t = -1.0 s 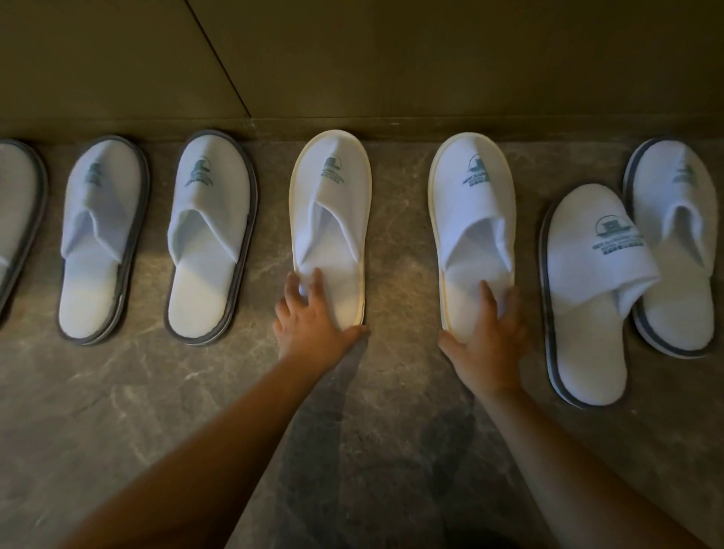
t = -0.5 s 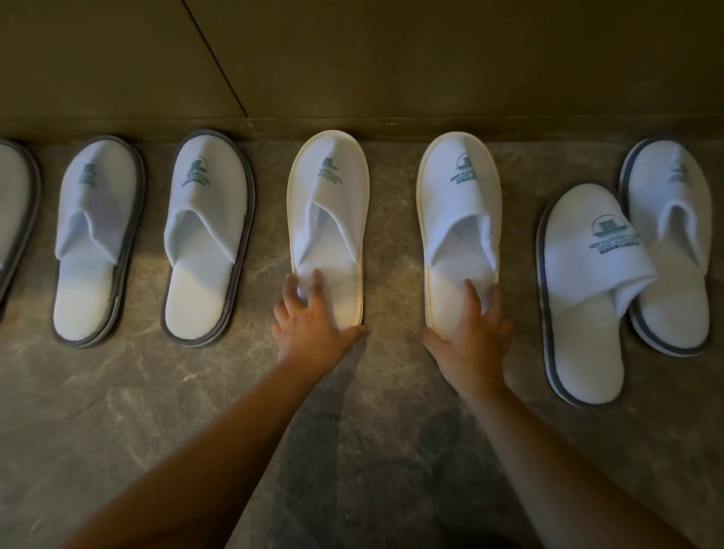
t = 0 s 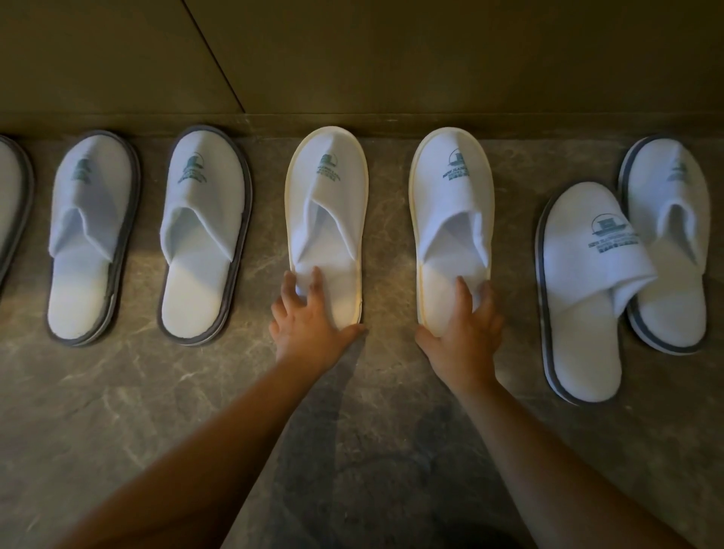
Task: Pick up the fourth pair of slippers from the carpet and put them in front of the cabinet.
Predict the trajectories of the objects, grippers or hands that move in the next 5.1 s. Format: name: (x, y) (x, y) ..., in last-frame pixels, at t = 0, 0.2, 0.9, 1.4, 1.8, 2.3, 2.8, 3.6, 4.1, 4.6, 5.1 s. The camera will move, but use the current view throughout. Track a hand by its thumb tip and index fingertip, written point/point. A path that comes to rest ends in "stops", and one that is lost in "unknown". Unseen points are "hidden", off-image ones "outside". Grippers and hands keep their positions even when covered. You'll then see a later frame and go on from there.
white slipper with gray trim: (587, 292) (587, 292) (587, 292) (583, 289) (578, 296) (645, 269) (646, 210) (605, 249) (583, 239) stops
white slipper with gray trim: (666, 243) (666, 243) (666, 243) (652, 241) (649, 230) outside outside outside outside outside outside
left hand: (363, 323)/(313, 261) (364, 322)/(312, 261) (568, 272)/(530, 218) (600, 324)/(531, 265) (598, 331)/(520, 302) (647, 291)/(594, 261) (644, 256)/(583, 208) (491, 334)/(457, 271) (481, 337)/(455, 275) (489, 337)/(457, 273) (611, 348)/(613, 271)
right hand: (413, 325)/(456, 273) (410, 324)/(455, 271) outside (640, 314)/(699, 281) (669, 303)/(692, 286) outside (648, 256)/(661, 253) (559, 319)/(623, 273) (541, 317)/(598, 264) (540, 311)/(598, 261) outside

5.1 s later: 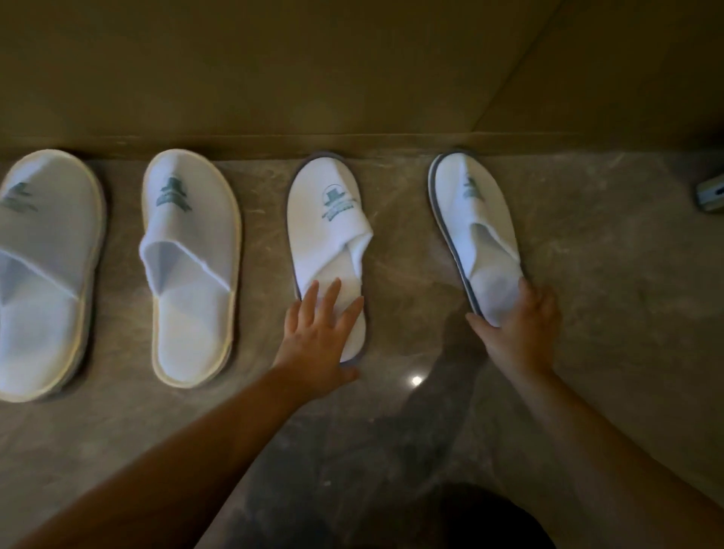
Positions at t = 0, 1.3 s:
white slipper with gray trim: (478, 238) (444, 246)
right hand: (464, 316)/(519, 276) (416, 322)/(475, 281)

